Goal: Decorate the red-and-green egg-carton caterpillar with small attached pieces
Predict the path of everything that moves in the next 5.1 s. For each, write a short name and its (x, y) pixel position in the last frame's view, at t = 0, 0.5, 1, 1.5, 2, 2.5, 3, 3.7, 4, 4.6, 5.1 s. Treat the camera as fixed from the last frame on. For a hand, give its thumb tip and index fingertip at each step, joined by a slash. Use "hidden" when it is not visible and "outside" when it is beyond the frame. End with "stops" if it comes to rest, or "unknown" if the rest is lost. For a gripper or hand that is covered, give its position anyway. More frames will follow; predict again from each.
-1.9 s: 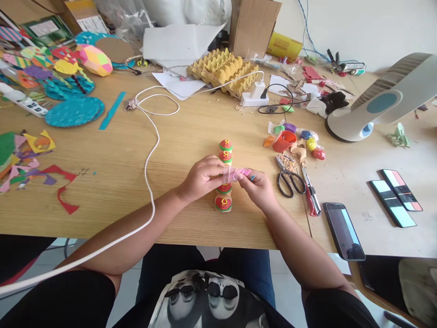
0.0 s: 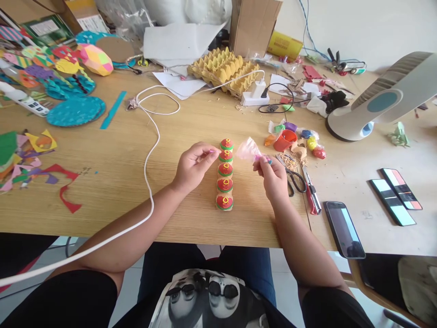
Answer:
small plastic bag of pink clay: (250, 152) (254, 161) stops
thin blue-handled craft tool: (269, 161) (272, 155) (245, 182) (253, 175) stops
tiny piece of pink clay: (219, 151) (222, 156) (231, 172) (232, 161) (235, 169) (234, 170) (235, 171) (234, 174) (235, 173) (233, 177) hidden
left hand: (219, 155)/(219, 156) (222, 156)/(223, 158) (232, 172)/(237, 176) (225, 164)/(235, 162) (236, 181)/(238, 169) (232, 173)/(234, 170) (233, 174)/(233, 173) (235, 178)/(237, 172) (234, 176)/(236, 175) (232, 178)/(235, 178) (222, 161)/(222, 161)
right hand: (260, 157)/(254, 169) (263, 160)/(267, 155) (232, 177)/(228, 166) (241, 171)/(240, 174) (240, 170)/(239, 181) (242, 172)/(231, 179) (239, 172)/(232, 184) (236, 173)/(235, 181) (236, 174)/(234, 184) (234, 177)/(236, 181) (239, 172)/(241, 179)

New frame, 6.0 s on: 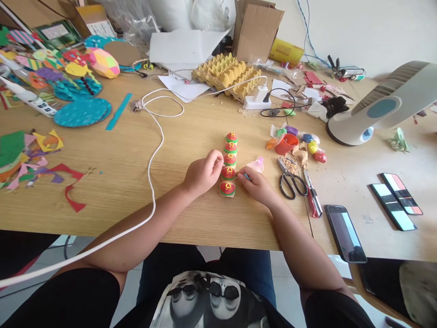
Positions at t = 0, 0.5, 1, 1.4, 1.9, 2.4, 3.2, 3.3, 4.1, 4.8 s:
thin blue-handled craft tool: (246, 176) (247, 176) (254, 172) (261, 172) (258, 179) (258, 178) (258, 177) (259, 177) (259, 178) (267, 169)
left hand: (221, 161)/(222, 161) (224, 155)/(224, 157) (228, 160)/(222, 160) (234, 173)/(230, 171) (238, 182)/(235, 179) (237, 183)/(235, 180) (235, 181)/(236, 177) (234, 182)/(236, 177) (232, 180)/(236, 179) (231, 168)/(230, 164)
right hand: (238, 174)/(238, 180) (239, 175)/(240, 180) (245, 168)/(246, 176) (243, 171)/(243, 171) (235, 177)/(235, 183) (234, 179)/(236, 186) (236, 176)/(239, 187) (236, 178)/(236, 185) (236, 177)/(237, 183) (252, 162)/(249, 169)

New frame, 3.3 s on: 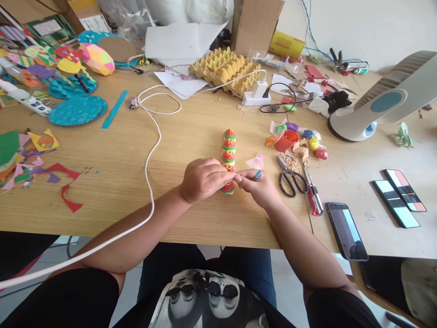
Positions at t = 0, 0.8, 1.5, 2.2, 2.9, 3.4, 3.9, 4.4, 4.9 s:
thin blue-handled craft tool: (257, 175) (258, 176) (266, 166) (265, 166) (261, 168) (269, 163) (262, 166) (259, 169) (252, 173)
left hand: (233, 180)/(234, 175) (230, 178)/(234, 177) (229, 166)/(228, 162) (225, 159)/(225, 157) (224, 157)/(222, 157) (226, 159)/(222, 163) (223, 160)/(224, 171) (227, 163)/(224, 174) (232, 174)/(230, 179)
right hand: (234, 176)/(235, 183) (234, 175)/(236, 181) (251, 160)/(248, 166) (249, 160)/(246, 165) (246, 165)/(247, 171) (256, 157)/(256, 172) (249, 164)/(246, 174) (245, 167)/(241, 177) (239, 171)/(236, 183)

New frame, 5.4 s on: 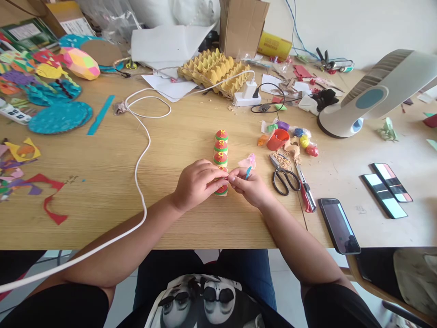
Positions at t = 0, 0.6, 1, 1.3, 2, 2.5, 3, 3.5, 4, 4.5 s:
left hand: (226, 179)/(228, 176) (224, 178)/(227, 177) (223, 179)/(228, 177) (222, 179)/(226, 179) (223, 173)/(224, 172) (218, 164)/(215, 164) (215, 159)/(214, 152) (215, 159)/(215, 160) (212, 155)/(215, 160) (215, 158)/(213, 161)
right hand: (229, 175)/(229, 179) (228, 176)/(228, 178) (227, 176)/(228, 178) (226, 176)/(228, 178) (239, 164)/(242, 174) (235, 169)/(240, 172) (237, 166)/(236, 169) (236, 165)/(237, 169) (237, 164)/(237, 172) (233, 168)/(238, 172)

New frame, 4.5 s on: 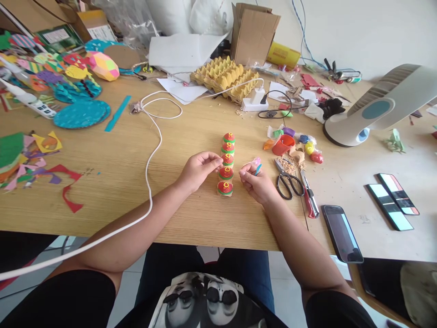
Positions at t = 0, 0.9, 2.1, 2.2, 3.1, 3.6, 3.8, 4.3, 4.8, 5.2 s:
thin blue-handled craft tool: (258, 169) (258, 170) (256, 170) (256, 170) (258, 168) (256, 168) (256, 168) (250, 175) (248, 172) (252, 169)
left hand: (223, 159)/(221, 162) (222, 156)/(222, 160) (223, 159)/(221, 160) (222, 157)/(219, 159) (226, 157)/(224, 158) (223, 172)/(222, 170) (221, 172)/(220, 170) (220, 179)/(217, 181) (220, 175)/(218, 177) (220, 174)/(219, 174)
right hand: (240, 170)/(244, 174) (243, 167)/(244, 176) (240, 170)/(241, 174) (239, 171)/(242, 174) (243, 167)/(245, 172) (241, 168)/(237, 172) (239, 172)/(235, 171) (236, 174)/(238, 182) (234, 172)/(236, 177) (237, 168)/(237, 176)

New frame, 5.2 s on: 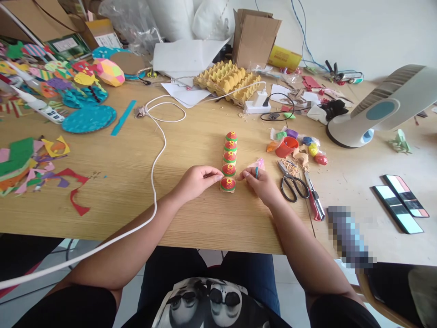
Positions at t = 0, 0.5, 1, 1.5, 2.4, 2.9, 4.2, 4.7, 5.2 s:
left hand: (224, 176)/(223, 177) (224, 177)/(220, 181) (225, 180)/(221, 182) (225, 180)/(220, 183) (225, 187)/(221, 184) (226, 187)/(223, 189) (225, 183)/(218, 182) stops

